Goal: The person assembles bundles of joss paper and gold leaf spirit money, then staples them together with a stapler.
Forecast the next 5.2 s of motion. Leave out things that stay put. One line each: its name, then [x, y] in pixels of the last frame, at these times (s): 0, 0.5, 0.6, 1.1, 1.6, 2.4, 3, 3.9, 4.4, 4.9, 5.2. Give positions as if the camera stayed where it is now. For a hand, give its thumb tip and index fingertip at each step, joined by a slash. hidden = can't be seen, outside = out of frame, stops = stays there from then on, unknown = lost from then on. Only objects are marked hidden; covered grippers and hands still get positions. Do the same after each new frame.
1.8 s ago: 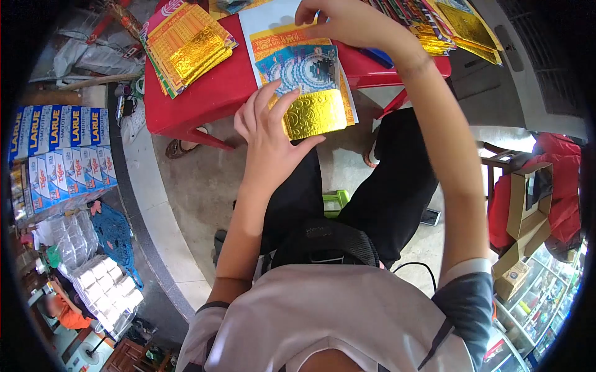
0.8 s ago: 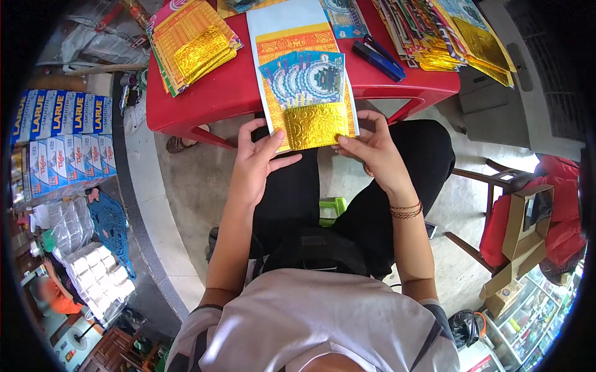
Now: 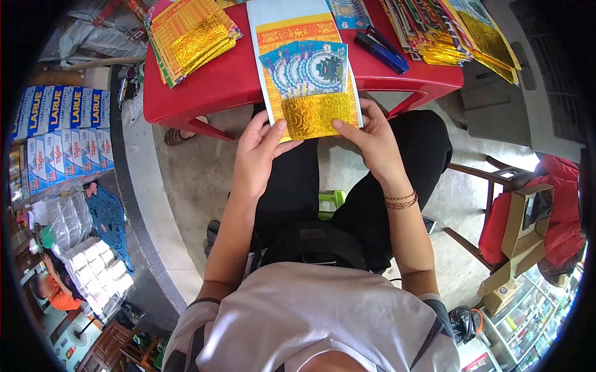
left hand: [281, 120]/[287, 109] [282, 121]/[288, 107] [283, 121]/[289, 107] [283, 121]/[290, 110] [298, 115]/[297, 106] [293, 111]/[297, 103] stops
right hand: [337, 121]/[344, 103] [334, 121]/[334, 109] [333, 121]/[334, 108] [332, 119]/[334, 108] [333, 119]/[335, 107] [332, 121]/[334, 106] [363, 105]/[344, 106] [307, 89]/[304, 66] [283, 95]/[277, 67] [288, 87]/[286, 61] [307, 72]/[307, 53]

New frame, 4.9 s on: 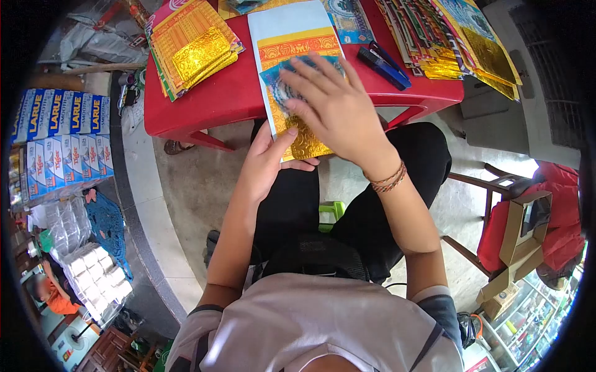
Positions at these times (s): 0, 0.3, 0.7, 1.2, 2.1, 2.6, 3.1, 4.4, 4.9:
left hand: [292, 127]/[297, 116] [293, 128]/[297, 117] [294, 128]/[297, 116] [294, 128]/[299, 117] [298, 129]/[299, 107] [297, 129]/[301, 106] [297, 129]/[301, 105] [297, 129]/[280, 95] [294, 130]/[255, 103]
right hand: [291, 106]/[289, 79] [311, 90]/[310, 70] [303, 94]/[307, 74] [313, 95]/[319, 72] [319, 100]/[317, 79] [322, 100]/[321, 77] [327, 101]/[326, 73] [332, 101]/[328, 76] [361, 127]/[355, 133]

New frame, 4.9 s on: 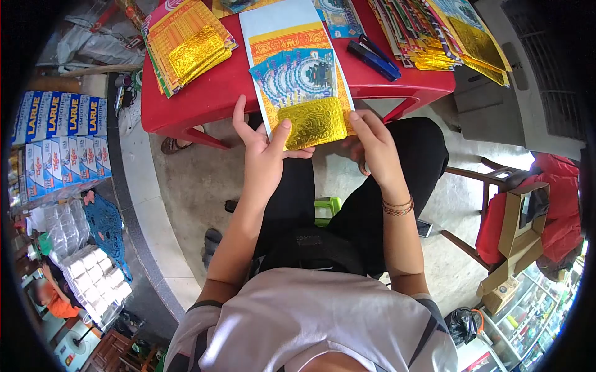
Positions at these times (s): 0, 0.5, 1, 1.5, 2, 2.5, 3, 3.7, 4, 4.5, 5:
blue and black stapler: [374, 59] [374, 59] [374, 59] [370, 62] [359, 171] [359, 148] [357, 150] [357, 150] [359, 151] [360, 151] [338, 177]
left hand: [286, 121]/[248, 97] [288, 120]/[256, 93] [288, 122]/[267, 107] [289, 123]/[267, 105] [289, 122]/[266, 105] [293, 123]/[269, 107] [294, 125]/[271, 107] [294, 128]/[272, 107] [296, 130]/[274, 109] [301, 122]/[264, 107] [293, 120]/[270, 113]
right hand: [352, 117]/[346, 124] [336, 122]/[331, 121] [337, 123]/[335, 123] [364, 66]/[387, 53] [353, 172]/[348, 163] [331, 142]/[346, 136] [336, 138]/[343, 136] [337, 137]/[346, 139] [337, 138]/[345, 141] [334, 137]/[345, 141] [348, 170]/[340, 169]

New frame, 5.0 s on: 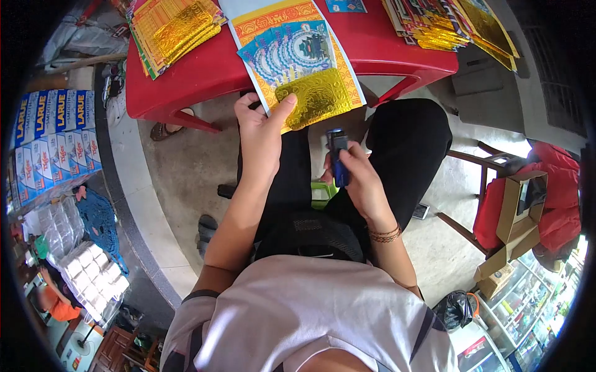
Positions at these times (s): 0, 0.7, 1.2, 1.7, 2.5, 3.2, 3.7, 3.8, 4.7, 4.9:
joss paper bundle with white backing, blue notes and gold foil: [292, 47] [296, 57] [297, 57] [299, 59] [296, 60] [296, 58] [293, 56] [292, 57] [291, 64] [292, 65]
blue and black stapler: [338, 156] [324, 123] [324, 121] [325, 122] [318, 127] [315, 132] [320, 143] [334, 166] [399, 87] [392, 57]
left hand: [288, 96]/[263, 90] [297, 108]/[297, 93] [297, 107]/[298, 94] [298, 107]/[294, 89] [312, 101]/[309, 89] [305, 106]/[303, 91] [286, 93]/[290, 85] [289, 96]/[288, 83] [296, 118]/[287, 94] [287, 119]/[283, 95]
right hand: [349, 149]/[339, 148] [329, 128]/[322, 117] [327, 124]/[323, 111] [327, 125]/[326, 110] [318, 131]/[324, 106] [314, 137]/[316, 112] [323, 150]/[319, 142] [336, 179]/[334, 162] [404, 91]/[398, 84] [391, 68]/[402, 50]

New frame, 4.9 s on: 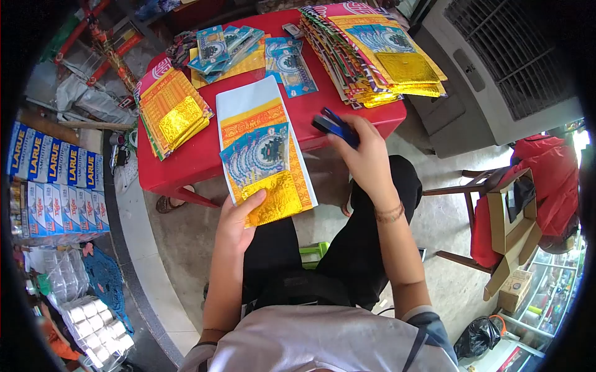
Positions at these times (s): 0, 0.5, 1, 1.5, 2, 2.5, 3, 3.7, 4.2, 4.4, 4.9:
joss paper bundle with white backing, blue notes and gold foil: [262, 151] [253, 158] [239, 159] [283, 169] [296, 179] [306, 193] [309, 199] [312, 205] [310, 195] [308, 191] [279, 195]
blue and black stapler: [336, 128] [328, 121] [320, 114] [312, 107] stops
left hand: [262, 193]/[259, 174] [235, 188]/[222, 164] [106, 221]/[155, 145] [279, 171]/[267, 150] [293, 192]/[285, 172] [298, 214]/[295, 186] [300, 219]/[295, 194] [304, 220]/[296, 193] [302, 216]/[295, 186] [300, 214]/[291, 184] [258, 210]/[253, 192]
right hand: [336, 138]/[343, 120] [298, 155]/[275, 121] [274, 173]/[270, 124] [316, 169]/[315, 131] [322, 190]/[323, 146] [327, 198]/[338, 164] [330, 200]/[341, 167] [334, 203]/[341, 173] [329, 198]/[341, 168] [327, 198]/[338, 167] [291, 195]/[284, 166]

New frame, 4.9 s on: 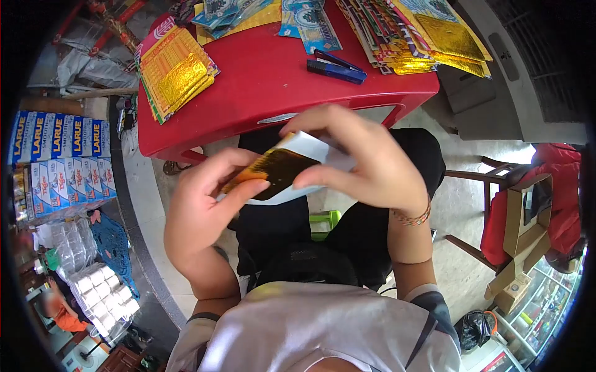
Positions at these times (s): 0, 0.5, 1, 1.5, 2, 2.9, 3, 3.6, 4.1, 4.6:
joss paper bundle with white backing, blue notes and gold foil: [289, 169] [169, 109] [185, 121] [230, 111] [233, 115] [226, 113] [221, 117] [212, 139] [226, 149] [224, 152]
left hand: [263, 186]/[258, 163] [106, 179]/[97, 152] [205, 159]/[148, 104] [245, 151]/[194, 85] [236, 158]/[194, 80] [251, 143]/[185, 101] [259, 146]/[169, 110] [279, 142]/[262, 99] [286, 154]/[282, 113] [286, 168]/[254, 135]
right hand: [303, 170]/[297, 134] [340, 66]/[340, 45] [234, 132]/[238, 62] [291, 144]/[294, 84] [283, 151]/[288, 97] [289, 124]/[292, 64] [298, 113]/[297, 54] [295, 128]/[302, 99] [292, 136]/[304, 106] [295, 136]/[308, 113]

